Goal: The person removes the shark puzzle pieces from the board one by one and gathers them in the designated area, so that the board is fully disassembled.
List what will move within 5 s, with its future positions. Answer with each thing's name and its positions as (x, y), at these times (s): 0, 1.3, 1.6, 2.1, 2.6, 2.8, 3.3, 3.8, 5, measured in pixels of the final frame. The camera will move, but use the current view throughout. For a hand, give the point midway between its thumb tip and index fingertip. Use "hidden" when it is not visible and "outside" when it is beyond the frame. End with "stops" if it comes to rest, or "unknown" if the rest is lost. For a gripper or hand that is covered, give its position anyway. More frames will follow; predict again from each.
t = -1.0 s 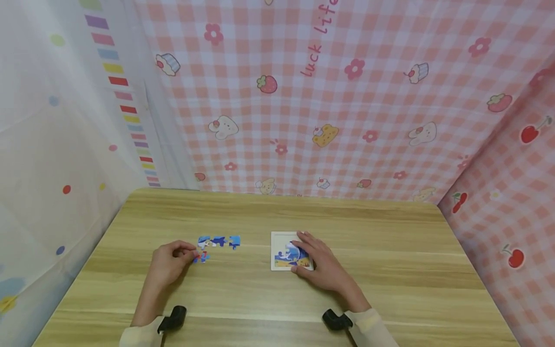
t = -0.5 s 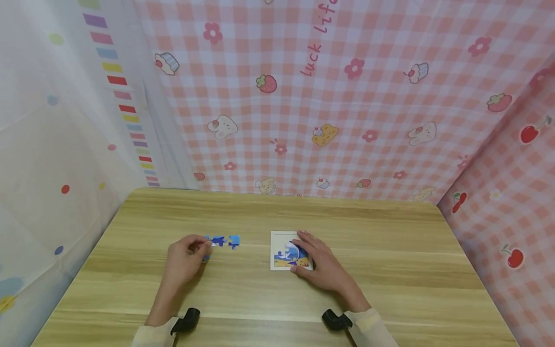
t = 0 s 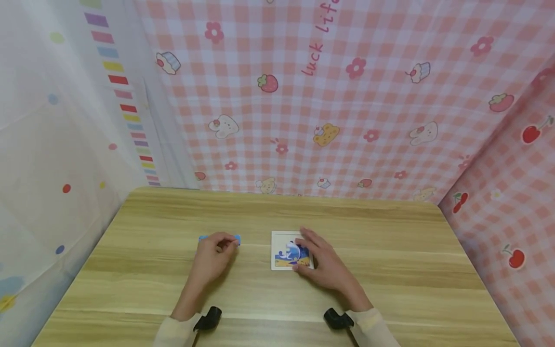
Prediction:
white and light blue puzzle piece: (292, 251) (292, 251) (292, 251) (292, 250) (292, 250) (293, 250) (290, 247) (275, 242) (229, 248)
left hand: (238, 240) (292, 244) (292, 244) (290, 244) (290, 244) (290, 245) (287, 240) (274, 236) (229, 245)

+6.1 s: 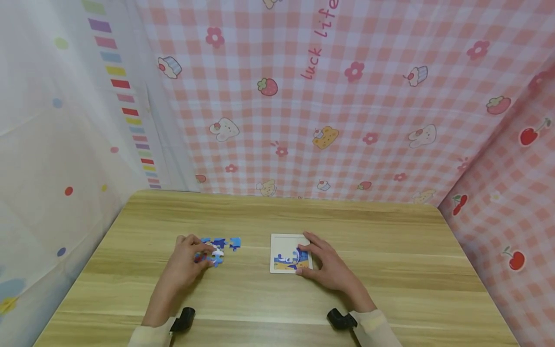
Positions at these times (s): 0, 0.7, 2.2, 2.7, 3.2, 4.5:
left hand: (216, 252) (216, 253) (278, 247) (292, 244) (296, 250) (289, 245)

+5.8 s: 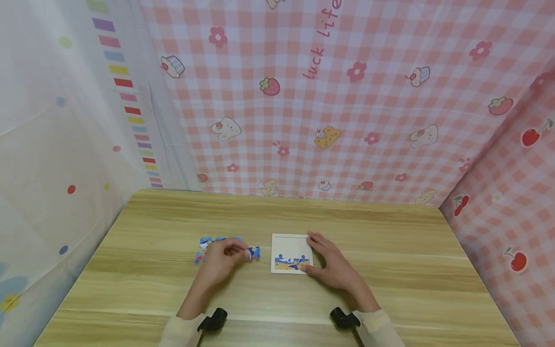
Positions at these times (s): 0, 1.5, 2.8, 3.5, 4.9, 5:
dark blue shark fin puzzle piece: (252, 254) (234, 256) hidden (234, 256) stops
left hand: (249, 249) (229, 253) (250, 250) (275, 253) (280, 255) (280, 254)

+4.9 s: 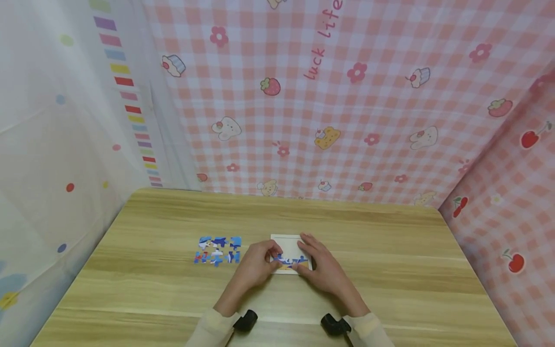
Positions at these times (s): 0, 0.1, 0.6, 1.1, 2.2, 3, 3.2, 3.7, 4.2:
blue and sandy yellow corner puzzle piece: (279, 262) (279, 262) (272, 262) (252, 262) (199, 271) stops
left hand: (280, 255) (279, 254) (270, 253) (251, 256) (202, 260) (198, 263) (199, 264) (204, 253) (230, 248)

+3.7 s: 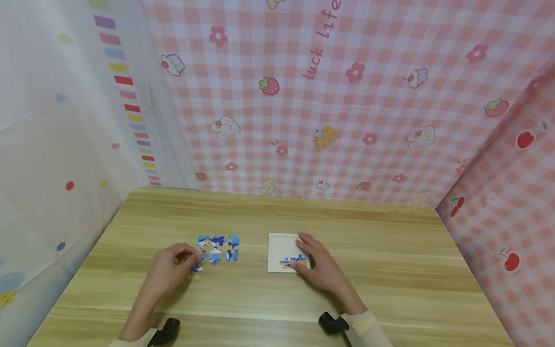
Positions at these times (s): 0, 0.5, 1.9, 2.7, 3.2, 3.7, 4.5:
navy, white and yellow edge puzzle piece: (288, 262) (288, 262) (291, 263) (290, 263) (288, 264) (270, 267) (228, 267)
left hand: (202, 252) (228, 246) (288, 254) (286, 258) (283, 259) (266, 261) (228, 258)

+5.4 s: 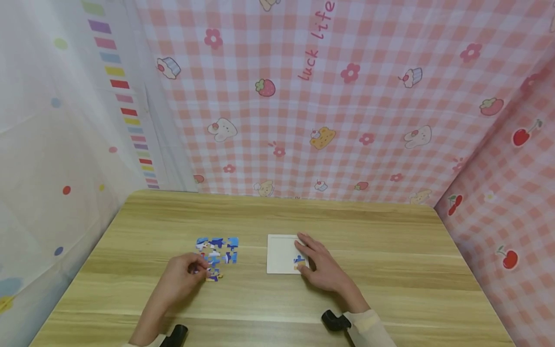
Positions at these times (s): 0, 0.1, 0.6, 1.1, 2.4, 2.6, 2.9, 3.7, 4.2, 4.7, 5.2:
orange and blue corner puzzle piece: (299, 261) (299, 261) (299, 261) (299, 261) (299, 261) (299, 261) (297, 263) (297, 262) (292, 258) (275, 254) (250, 260)
left hand: (211, 267) (211, 267) (211, 268) (222, 258) (288, 253) (291, 254) (292, 257) (290, 256) (286, 254) (270, 251) (249, 253)

